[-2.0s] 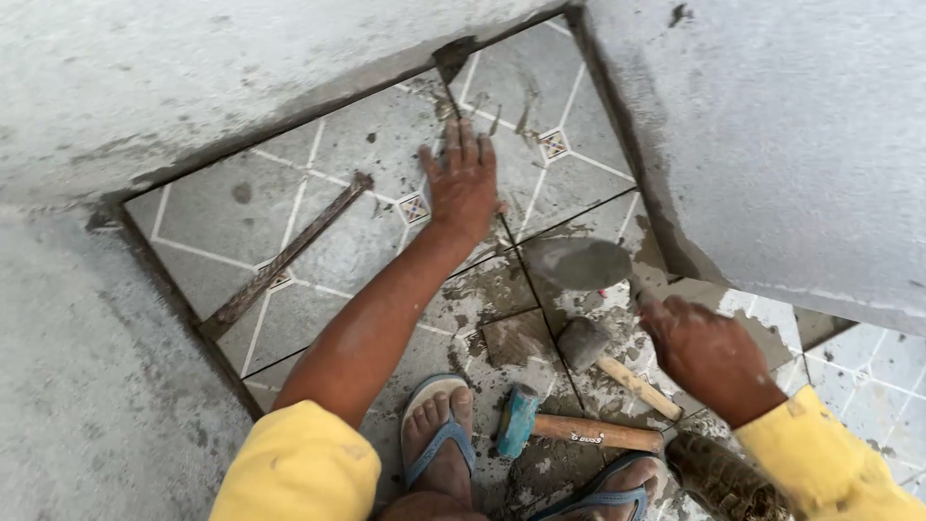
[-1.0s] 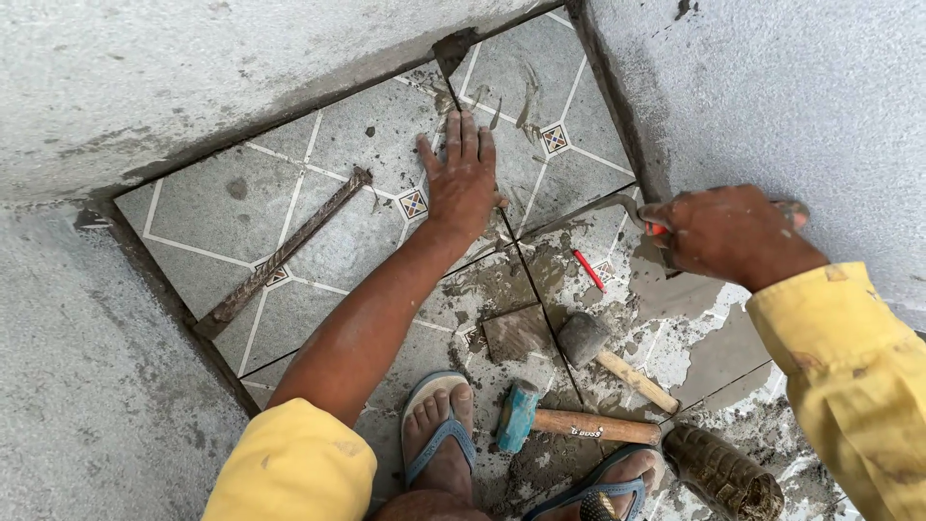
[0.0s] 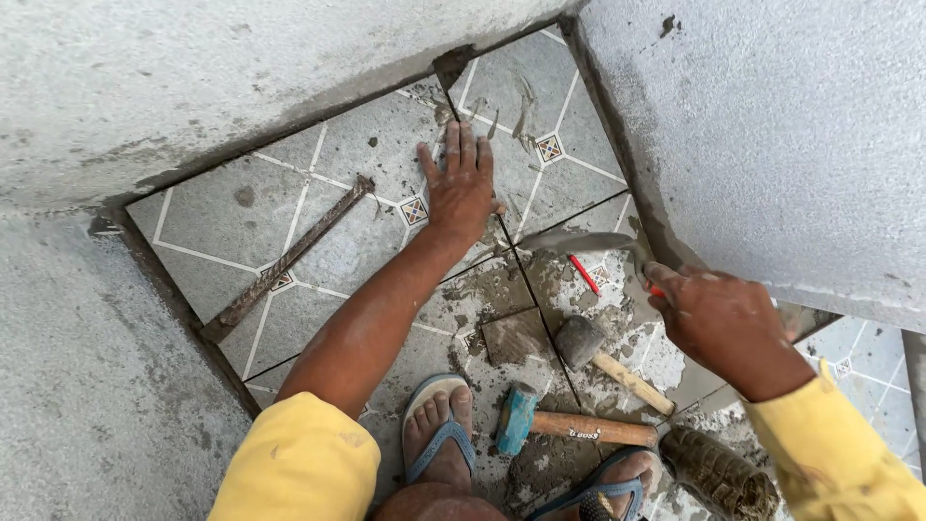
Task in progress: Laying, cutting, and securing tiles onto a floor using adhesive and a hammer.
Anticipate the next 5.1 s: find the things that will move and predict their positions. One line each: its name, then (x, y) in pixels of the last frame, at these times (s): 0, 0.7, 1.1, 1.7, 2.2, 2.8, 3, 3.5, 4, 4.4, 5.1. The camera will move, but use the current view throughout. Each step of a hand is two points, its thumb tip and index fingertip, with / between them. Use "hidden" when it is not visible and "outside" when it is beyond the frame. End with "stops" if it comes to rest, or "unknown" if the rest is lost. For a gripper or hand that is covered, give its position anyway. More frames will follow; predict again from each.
steel trowel with orange and grey handle: (631, 258) (543, 285) (518, 296) (522, 304) (436, 401) (427, 390) stops
grey rubber mallet with pale wooden handle: (603, 363) (603, 363) (603, 363) (603, 363) (603, 363) (589, 362) (609, 352) (600, 269) (603, 227) (663, 147) (692, 129)
right hand: (654, 300)/(646, 280) (532, 329)/(550, 326) (486, 345)/(520, 322) (495, 357)/(522, 327) (462, 439)/(443, 415) (565, 371)/(568, 322) (570, 377)/(579, 324) (569, 311)/(613, 268) (576, 271)/(605, 223) (622, 182)/(676, 131) (649, 156)/(708, 101)

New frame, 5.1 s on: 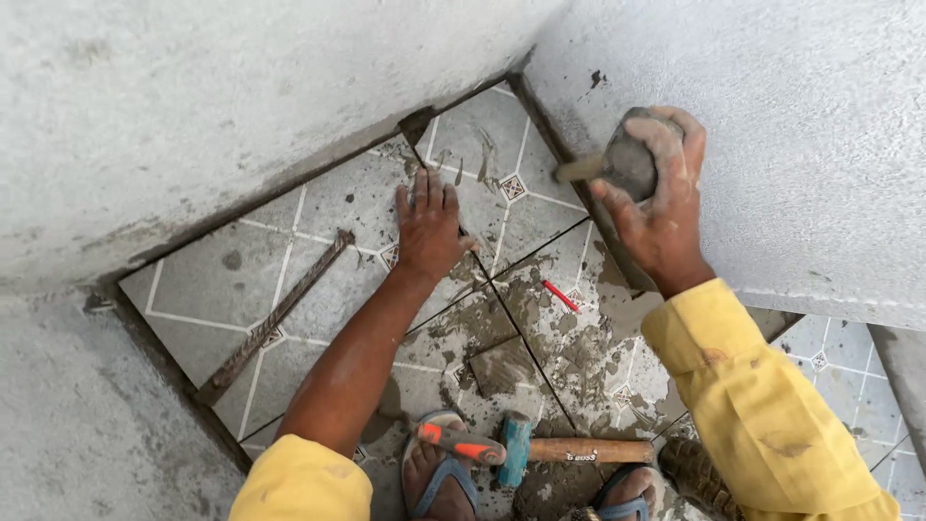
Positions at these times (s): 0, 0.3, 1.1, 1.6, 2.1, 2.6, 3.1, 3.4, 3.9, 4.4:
steel trowel with orange and grey handle: (411, 424) (411, 424) (411, 424) (411, 424) (411, 424) (535, 331) (531, 105) (525, 98) (534, 119) (536, 120)
grey rubber mallet with pale wooden handle: (613, 164) (599, 177) (591, 178) (594, 398) stops
left hand: (474, 243)/(447, 184) (476, 248)/(449, 188) (476, 247)/(450, 186) (470, 248)/(447, 191) (333, 247)/(314, 223) (367, 249)/(363, 233) (493, 302)/(468, 250) stops
right hand: (586, 187)/(627, 138) (580, 185)/(614, 130) (573, 181)/(591, 125) (590, 420)/(579, 379) (487, 501)/(486, 449) (569, 375)/(558, 347) (575, 132)/(570, 119) (570, 124)/(555, 110) (582, 172)/(559, 135) (582, 187)/(559, 145)

